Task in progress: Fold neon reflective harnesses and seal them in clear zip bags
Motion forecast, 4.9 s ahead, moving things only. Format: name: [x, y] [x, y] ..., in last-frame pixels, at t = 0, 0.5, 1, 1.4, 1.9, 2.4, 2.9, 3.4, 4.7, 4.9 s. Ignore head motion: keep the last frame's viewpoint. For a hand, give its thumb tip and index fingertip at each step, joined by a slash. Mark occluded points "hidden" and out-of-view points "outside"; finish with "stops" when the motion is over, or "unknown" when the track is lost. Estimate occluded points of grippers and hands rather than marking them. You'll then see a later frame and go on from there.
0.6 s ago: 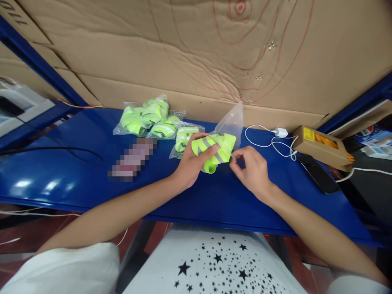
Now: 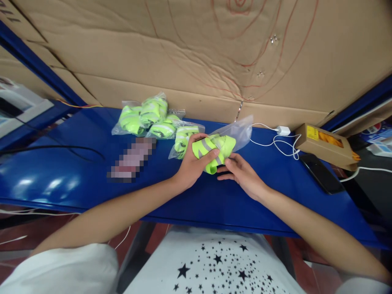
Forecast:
neon reflective harness: [214, 151] [227, 158] [226, 159] [226, 156] [226, 155] [225, 151] [223, 152] [216, 144] [222, 184] [204, 170]
clear zip bag: [234, 136] [248, 129] [226, 123] [217, 122] [214, 122] [213, 121] [212, 125] [206, 117] [227, 184] [225, 192]
left hand: [220, 151]/[208, 139] [217, 156]/[216, 146] [227, 156]/[231, 149] [230, 161]/[231, 148] [230, 161]/[227, 146] [231, 163]/[229, 150] [234, 168]/[232, 151] [228, 164]/[227, 147] [231, 198]/[241, 176] [229, 192]/[239, 193]
right hand: [226, 160]/[223, 159] [227, 166]/[230, 151] [228, 161]/[232, 147] [228, 164]/[234, 141] [229, 163]/[233, 144] [231, 159]/[234, 154] [228, 164]/[235, 155] [229, 175]/[238, 146] [225, 181]/[227, 157] [224, 182]/[223, 164]

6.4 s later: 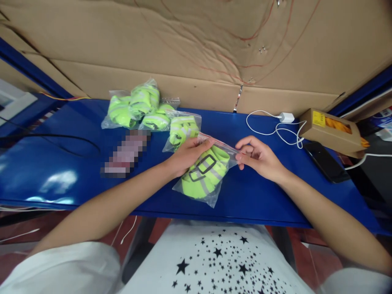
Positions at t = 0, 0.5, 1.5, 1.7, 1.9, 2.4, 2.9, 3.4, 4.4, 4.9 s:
neon reflective harness: [205, 173] [205, 173] [204, 181] [204, 184] [205, 186] [205, 188] [205, 191] [207, 194] [208, 196] [229, 172]
clear zip bag: [206, 169] [206, 169] [205, 177] [206, 180] [207, 181] [207, 184] [208, 188] [210, 191] [211, 193] [230, 172]
left hand: [220, 140]/[222, 146] [222, 144]/[221, 147] [226, 154]/[227, 157] [227, 156]/[227, 158] [228, 160]/[229, 161] [229, 164]/[231, 163] [231, 162]/[230, 165] [231, 170]/[227, 172] [231, 174]/[226, 177] [231, 175]/[234, 152]
right hand: [236, 157]/[237, 150] [236, 156]/[241, 161] [233, 164]/[235, 166] [231, 164]/[234, 167] [230, 164]/[234, 167] [228, 165]/[232, 169] [228, 169]/[234, 173] [227, 169]/[236, 176] [227, 167]/[234, 173] [244, 141]/[242, 144]

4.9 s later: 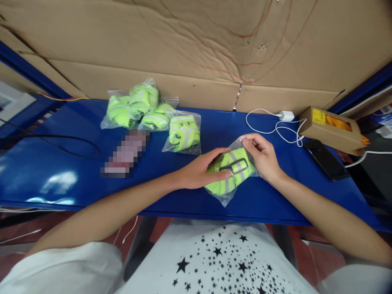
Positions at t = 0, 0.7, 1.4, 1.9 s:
neon reflective harness: [229, 171] [232, 152] [233, 149] [239, 122]
clear zip bag: [230, 171] [233, 152] [236, 149] [242, 121]
bagged neon harness: [183, 132] [183, 132] [184, 130] [221, 140]
left hand: [231, 174]/[234, 151] [211, 153]/[209, 135] [200, 143]/[196, 124] [211, 163]/[222, 154]
right hand: [244, 140]/[242, 143] [247, 146]/[239, 145] [232, 164]/[234, 162] [240, 144]/[236, 149]

